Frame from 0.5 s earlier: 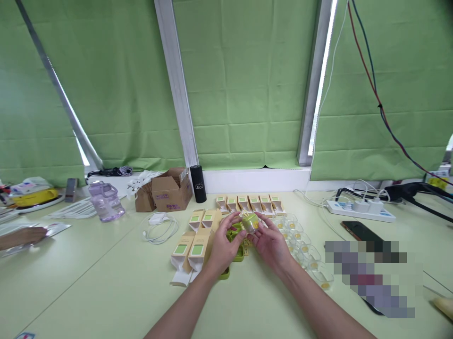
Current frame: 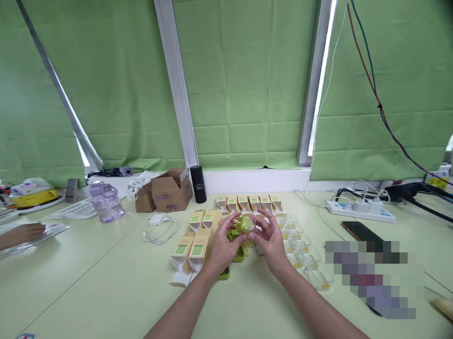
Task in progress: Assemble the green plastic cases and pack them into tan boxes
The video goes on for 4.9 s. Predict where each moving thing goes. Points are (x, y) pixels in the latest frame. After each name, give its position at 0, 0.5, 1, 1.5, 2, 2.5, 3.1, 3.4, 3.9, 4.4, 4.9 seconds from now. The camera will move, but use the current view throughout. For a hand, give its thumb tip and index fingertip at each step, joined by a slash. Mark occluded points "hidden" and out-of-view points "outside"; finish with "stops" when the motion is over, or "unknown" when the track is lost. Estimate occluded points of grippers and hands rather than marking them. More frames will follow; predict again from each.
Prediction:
assembled green and clear plastic case: (245, 225) (249, 239) (255, 262) (257, 266) stops
small tan box with green label: (222, 202) (222, 202) (222, 202) (222, 202) (222, 202) (221, 199) (235, 186) (257, 210) (260, 210) (257, 211) (252, 229)
left hand: (246, 233)/(241, 213) (251, 251)/(251, 232) (258, 281)/(258, 260) (256, 268)/(254, 246) (222, 219)/(225, 220) (230, 219)/(228, 212) (223, 216)/(234, 198) (241, 262)/(252, 242) (244, 269)/(256, 258) (244, 226)/(241, 206) (236, 235)/(242, 219)
right hand: (250, 232)/(259, 212) (268, 218)/(269, 207) (269, 220)/(267, 211) (268, 222)/(265, 212) (265, 223)/(263, 214) (265, 223)/(262, 216) (263, 220)/(261, 214) (265, 211)/(264, 208) (262, 217)/(265, 209) (256, 229)/(258, 211) (258, 235)/(256, 221)

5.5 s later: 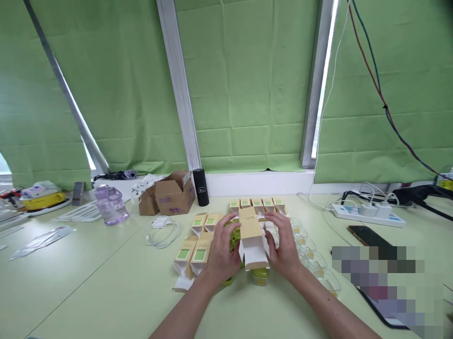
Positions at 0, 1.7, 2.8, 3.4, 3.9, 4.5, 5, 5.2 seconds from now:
small tan box with green label: (252, 235) (251, 226) (250, 230) (250, 230) (255, 229) (250, 229) (247, 229) (246, 228)
right hand: (269, 232)/(265, 218) (263, 239)/(257, 225) (260, 239)/(255, 224) (259, 235)/(253, 224) (263, 231)/(259, 220) (260, 235)/(254, 223) (258, 239)/(252, 226) (257, 240)/(251, 226)

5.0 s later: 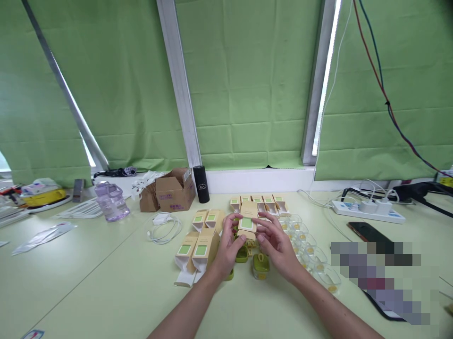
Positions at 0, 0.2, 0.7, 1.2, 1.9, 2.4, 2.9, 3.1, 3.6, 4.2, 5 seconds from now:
assembled green and clear plastic case: (260, 266) (260, 266) (260, 266) (260, 266) (260, 266) (260, 266) (260, 266) (260, 266) (261, 265) (277, 225) (278, 226)
small tan box with green label: (248, 223) (248, 223) (248, 222) (249, 220) (250, 221) (247, 216) (242, 216) (242, 220) (241, 221) (255, 248) (263, 265)
left hand: (246, 233)/(242, 218) (246, 234)/(242, 218) (245, 232)/(242, 216) (248, 231)/(246, 216) (248, 229)/(247, 217) (247, 229)/(245, 214) (244, 225)/(240, 215) (242, 222)/(236, 213) (241, 226)/(236, 213) (251, 257)/(247, 237) (255, 270)/(255, 267)
right hand: (259, 234)/(253, 221) (259, 235)/(252, 221) (256, 237)/(252, 221) (257, 235)/(253, 221) (259, 232)/(252, 224) (256, 235)/(250, 221) (260, 240)/(250, 223) (264, 237)/(253, 231) (265, 273)/(262, 265) (278, 229)/(280, 218) (279, 229)/(281, 218)

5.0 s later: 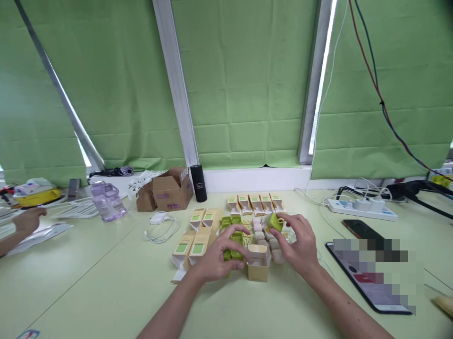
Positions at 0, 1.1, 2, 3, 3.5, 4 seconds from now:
assembled green and clear plastic case: (273, 224) (260, 244) (259, 253) (257, 259) stops
left hand: (251, 267)/(251, 264) (245, 250)/(250, 233) (242, 254)/(250, 231) (241, 254)/(250, 232) (239, 253)/(250, 231) (238, 249)/(250, 231)
right hand: (274, 227)/(277, 217) (265, 248)/(259, 234) (261, 259)/(259, 250) (262, 252)/(262, 261) (266, 245)/(261, 249) (272, 240)/(264, 235)

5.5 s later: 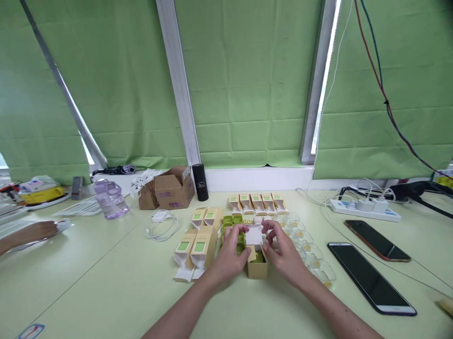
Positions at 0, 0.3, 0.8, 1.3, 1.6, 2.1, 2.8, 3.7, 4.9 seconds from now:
left hand: (248, 249)/(249, 233) (248, 249)/(249, 232) (248, 249)/(247, 232) (247, 249)/(250, 240) (246, 250)/(250, 246) (243, 247)/(246, 249) (245, 260)/(247, 262) (250, 264)/(247, 269) (242, 251)/(247, 257)
right hand: (266, 245)/(261, 228) (265, 247)/(262, 226) (265, 248)/(262, 227) (265, 248)/(260, 228) (269, 246)/(262, 241) (267, 254)/(266, 256) (267, 260)/(269, 262) (267, 265)/(270, 268) (277, 262)/(259, 241)

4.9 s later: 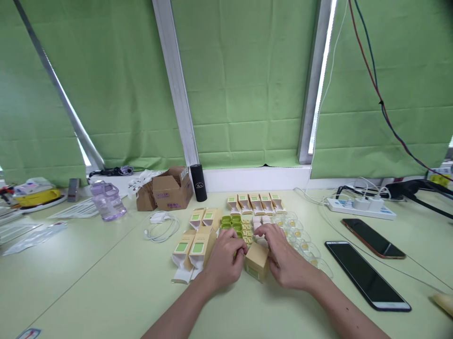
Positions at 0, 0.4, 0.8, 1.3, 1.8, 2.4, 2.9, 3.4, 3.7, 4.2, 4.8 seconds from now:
small tan box with green label: (257, 261) (258, 261) (259, 261) (250, 245) (218, 190) (222, 200) stops
green plastic case lid: hidden hidden hidden (222, 267) (222, 267) (222, 267) (222, 267) (222, 267) (222, 267) (222, 267) (227, 277)
left hand: (240, 251)/(246, 258) (241, 246)/(247, 249) (257, 264)/(258, 258) (250, 248)/(254, 225) (218, 192)/(220, 184) (224, 200)/(222, 194) (225, 208)/(225, 203) unknown
right hand: (275, 261)/(257, 241) (280, 242)/(266, 229) (275, 238)/(266, 225) (274, 237)/(266, 223) (269, 240)/(262, 227) (267, 242)/(260, 228) (265, 243)/(257, 230) (265, 246)/(255, 233) (263, 249)/(252, 243) (250, 268)/(239, 270) (243, 287)/(234, 283)

